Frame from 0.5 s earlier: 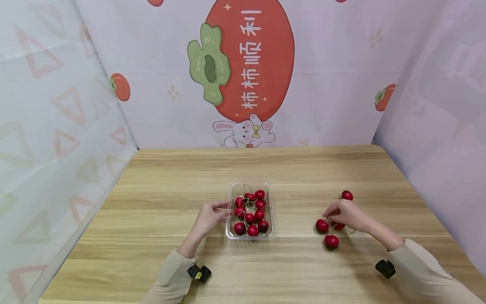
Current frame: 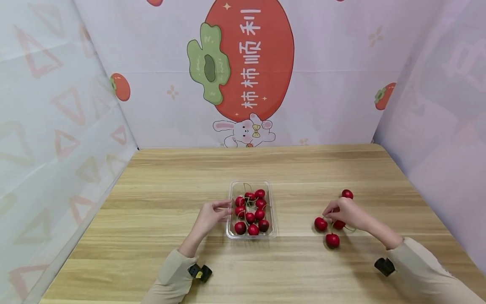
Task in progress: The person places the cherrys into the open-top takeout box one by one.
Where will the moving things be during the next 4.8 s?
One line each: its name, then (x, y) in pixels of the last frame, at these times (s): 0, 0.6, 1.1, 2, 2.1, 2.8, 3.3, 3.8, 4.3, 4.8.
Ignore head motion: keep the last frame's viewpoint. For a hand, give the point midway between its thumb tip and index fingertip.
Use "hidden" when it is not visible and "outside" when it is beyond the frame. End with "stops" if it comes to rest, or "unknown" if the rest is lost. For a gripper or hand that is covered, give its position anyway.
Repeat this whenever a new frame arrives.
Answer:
pair of red cherries: (327, 232) (323, 229) (316, 225) (296, 214) (294, 213) (278, 205) (265, 204) (260, 207) (257, 209) (256, 210)
right hand: (326, 218) (323, 215) (316, 211) (298, 199) (296, 198) (282, 190) (271, 191) (264, 194) (261, 197) (259, 197)

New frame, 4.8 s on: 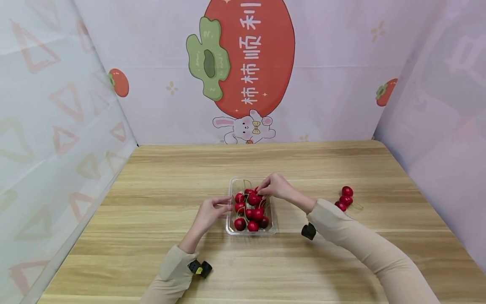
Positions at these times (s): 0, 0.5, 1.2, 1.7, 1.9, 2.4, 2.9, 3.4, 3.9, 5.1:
right hand: (258, 194) (257, 193) (260, 190) (270, 190) (276, 190) (291, 191) (303, 192) (316, 193) (336, 193) (362, 207)

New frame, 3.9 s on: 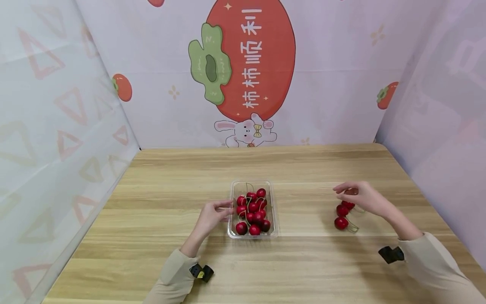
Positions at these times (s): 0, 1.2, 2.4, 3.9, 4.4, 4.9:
pair of red cherries: (349, 200) (349, 200) (349, 200) (345, 196) (340, 189) (327, 184)
right hand: (337, 195) (364, 210) (362, 216) (360, 208) (356, 200) (342, 195)

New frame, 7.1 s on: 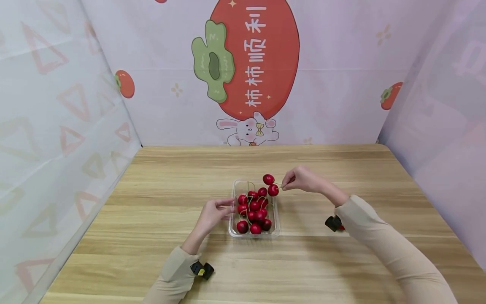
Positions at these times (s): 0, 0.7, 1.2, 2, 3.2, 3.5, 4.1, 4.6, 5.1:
pair of red cherries: (271, 185) (256, 188) (249, 190) stops
right hand: (284, 190) (267, 190) (259, 192) (256, 193) (257, 192) (260, 190) (265, 189) (274, 190) (293, 192)

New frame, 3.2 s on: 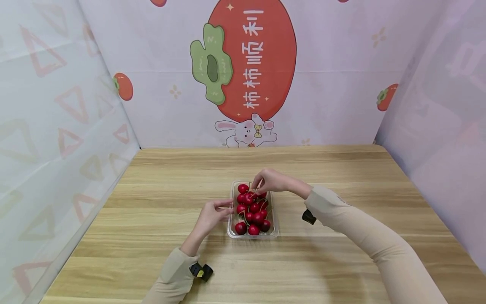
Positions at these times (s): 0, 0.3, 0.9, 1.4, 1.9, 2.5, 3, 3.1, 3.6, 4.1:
right hand: (255, 193) (258, 191) (264, 190) (272, 191) (291, 193) (313, 199) (332, 207) (335, 209) (349, 218) (356, 224)

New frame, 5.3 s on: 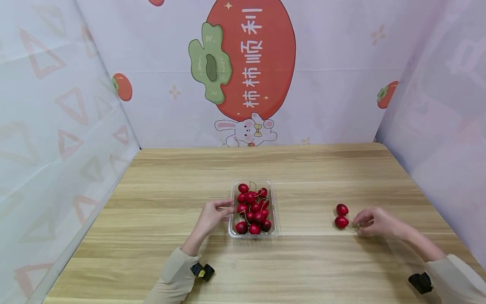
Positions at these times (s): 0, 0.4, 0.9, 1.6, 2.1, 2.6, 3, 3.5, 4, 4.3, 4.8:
pair of red cherries: (342, 216) (342, 216) (342, 216) (341, 216) (339, 215) (338, 211) (333, 207) (325, 202) (317, 198) (312, 195) (301, 192)
right hand: (358, 230) (357, 232) (356, 233) (357, 233) (356, 232) (354, 228) (350, 223) (342, 218) (334, 212) (329, 209) (318, 206)

